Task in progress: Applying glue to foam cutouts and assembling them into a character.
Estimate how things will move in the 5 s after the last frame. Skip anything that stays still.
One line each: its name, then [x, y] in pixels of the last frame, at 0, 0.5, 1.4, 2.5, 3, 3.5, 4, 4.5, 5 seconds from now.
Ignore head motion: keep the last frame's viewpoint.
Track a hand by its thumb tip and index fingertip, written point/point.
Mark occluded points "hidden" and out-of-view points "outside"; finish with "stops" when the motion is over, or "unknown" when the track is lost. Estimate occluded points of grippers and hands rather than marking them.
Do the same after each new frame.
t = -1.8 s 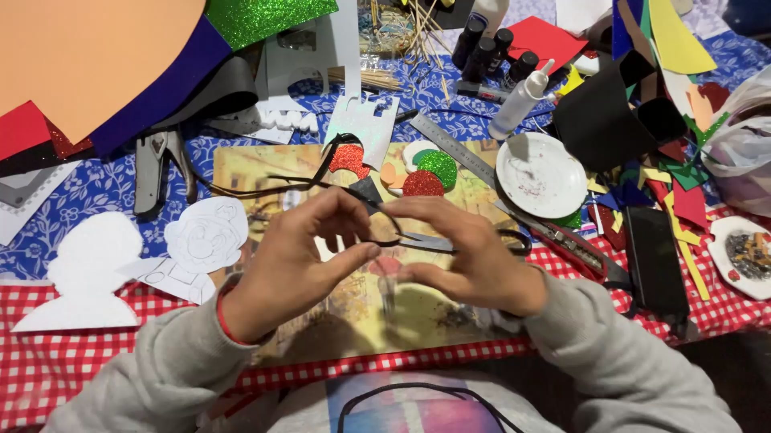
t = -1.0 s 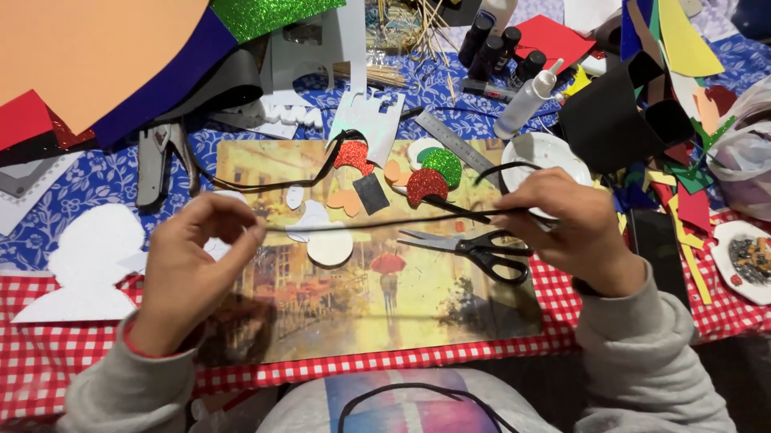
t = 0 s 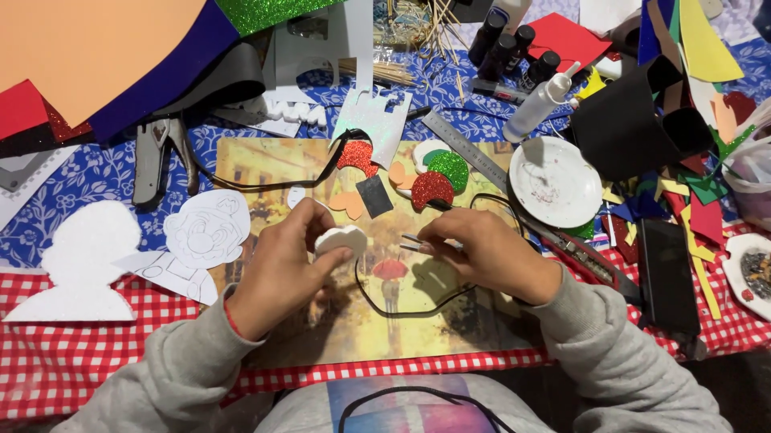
small rounded white foam cutout: [341, 242] [353, 250] [297, 216] [384, 281] [393, 297] [390, 299] [385, 292] [376, 276] [375, 264]
small dark rectangular piece: [375, 196] [375, 196] [375, 196] [433, 248] [428, 261] [422, 262] [416, 263] [410, 264] [420, 249]
left hand: [346, 249]/[326, 226] [359, 256]/[349, 220] [297, 218]/[291, 188] [393, 281]/[390, 269] [398, 296]/[398, 280] [396, 299]/[395, 281] [393, 293]/[393, 278] [387, 279]/[386, 262] [388, 272]/[372, 238]
right hand: [424, 254]/[421, 241] [486, 216]/[487, 207] [598, 192]/[594, 186] [450, 272]/[456, 252] [444, 295]/[436, 253] [431, 292]/[419, 257] [430, 294]/[427, 259] [421, 285]/[416, 251] [414, 264]/[413, 246]

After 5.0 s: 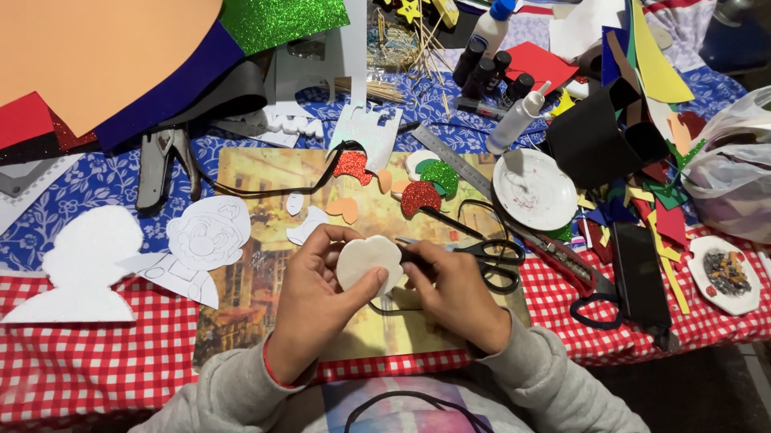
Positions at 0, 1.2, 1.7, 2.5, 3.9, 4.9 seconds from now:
small rounded white foam cutout: [369, 266] [340, 226] [346, 221] [358, 233] [374, 247] [370, 246]
clear plastic glue bottle: [516, 121] [516, 121] [516, 121] [540, 97] [456, 178] [447, 182]
small dark rectangular piece: [410, 254] [400, 282] stops
left hand: [380, 274]/[365, 243] [349, 234]/[348, 215] [356, 228]/[355, 211] [363, 238]/[366, 214] [371, 264]/[370, 245] [366, 260]/[365, 240]
right hand: [403, 268]/[402, 251] [501, 176]/[509, 174] [419, 251]/[424, 242] [529, 92]/[532, 94] [434, 208]/[444, 147] [424, 213]/[431, 153]

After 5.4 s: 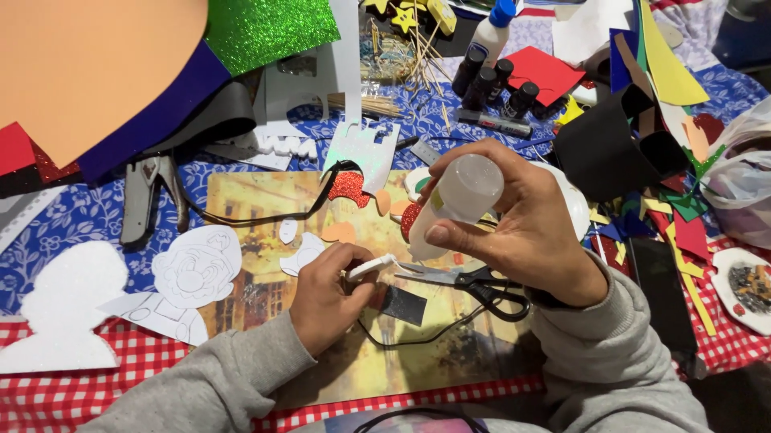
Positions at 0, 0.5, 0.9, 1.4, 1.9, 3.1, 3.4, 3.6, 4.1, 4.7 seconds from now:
right hand: [430, 240]/[437, 175] [430, 238]/[436, 176] [437, 227]/[445, 167] [439, 227]/[444, 168] [438, 229]/[447, 168] [439, 228]/[446, 168] [437, 229]/[448, 167] stops

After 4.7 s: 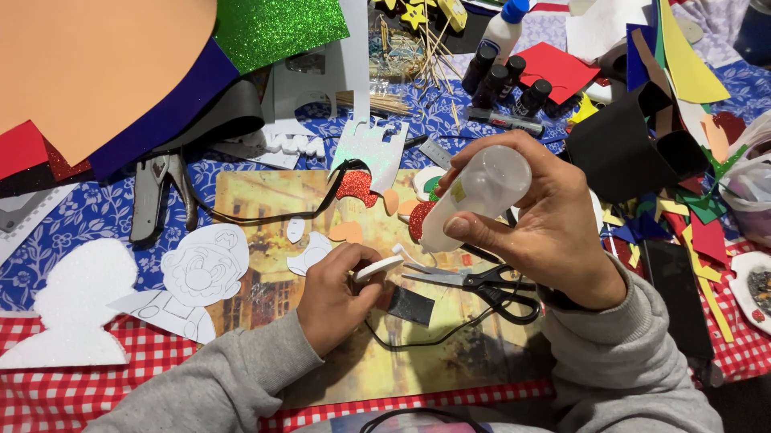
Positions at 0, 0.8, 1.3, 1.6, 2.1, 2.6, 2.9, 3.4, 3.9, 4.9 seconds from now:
small rounded white foam cutout: [378, 266] [377, 266] [378, 266] [378, 266] [376, 267] [381, 269] [404, 305] [405, 296] [399, 289] [399, 288]
clear plastic glue bottle: [476, 200] [482, 192] [489, 190] stops
left hand: [375, 282]/[376, 262] [374, 281]/[374, 262] [375, 281]/[375, 262] [374, 282]/[374, 261] [373, 282]/[373, 261] [378, 284]/[376, 263] [395, 320]/[401, 294] [401, 314]/[402, 291] [399, 299]/[400, 275] [398, 300]/[399, 276]
right hand: [446, 228]/[456, 162] [454, 220]/[467, 153] [462, 216]/[473, 150] stops

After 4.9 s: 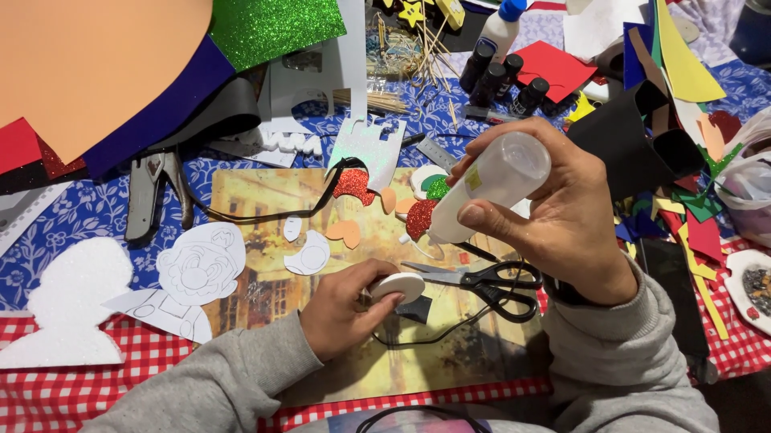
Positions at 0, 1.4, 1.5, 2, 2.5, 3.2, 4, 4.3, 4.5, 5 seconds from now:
small rounded white foam cutout: [398, 287] [397, 287] [397, 287] [397, 287] [397, 287] [397, 288] [385, 263] [398, 269] [405, 277] [406, 280]
clear plastic glue bottle: [489, 189] [488, 189] [487, 189] [489, 189] [489, 189] [489, 191] [497, 204] [542, 236] [548, 242] [538, 225]
left hand: [397, 299]/[398, 275] [396, 298]/[397, 274] [396, 298]/[397, 274] [396, 298]/[397, 274] [397, 299]/[397, 274] [397, 300]/[398, 274] [383, 280]/[386, 259] [393, 281]/[396, 261] [393, 293]/[405, 269] [399, 296]/[403, 273]
right hand: [459, 214]/[473, 152] [458, 214]/[472, 152] [458, 215]/[472, 152] [459, 215]/[473, 151] [461, 213]/[472, 149] [460, 216]/[472, 151] [547, 194]/[480, 182] [708, 237]/[532, 209] [755, 222]/[540, 226] [755, 171]/[529, 216]

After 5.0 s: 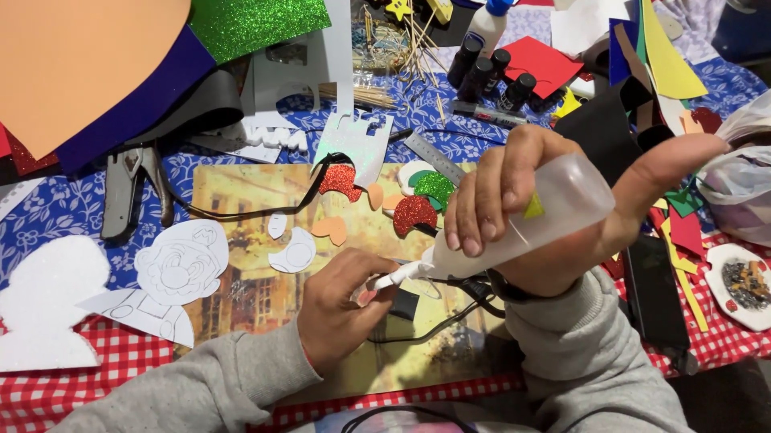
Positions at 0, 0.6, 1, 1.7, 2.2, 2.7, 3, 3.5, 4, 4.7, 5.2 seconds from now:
clear plastic glue bottle: [524, 219] [531, 245] [534, 245] [533, 251] [526, 250] [494, 204] [476, 185] [492, 200] [509, 202] [512, 210] [511, 214]
right hand: [733, 163]/[515, 209] [755, 202]/[529, 241] [611, 214]/[526, 245] [615, 233]/[524, 254] [677, 222]/[521, 258] [640, 187]/[468, 174] [505, 202]/[456, 133] [506, 216]/[467, 171] [730, 199]/[482, 199] [724, 190]/[491, 211] [712, 185]/[488, 219]

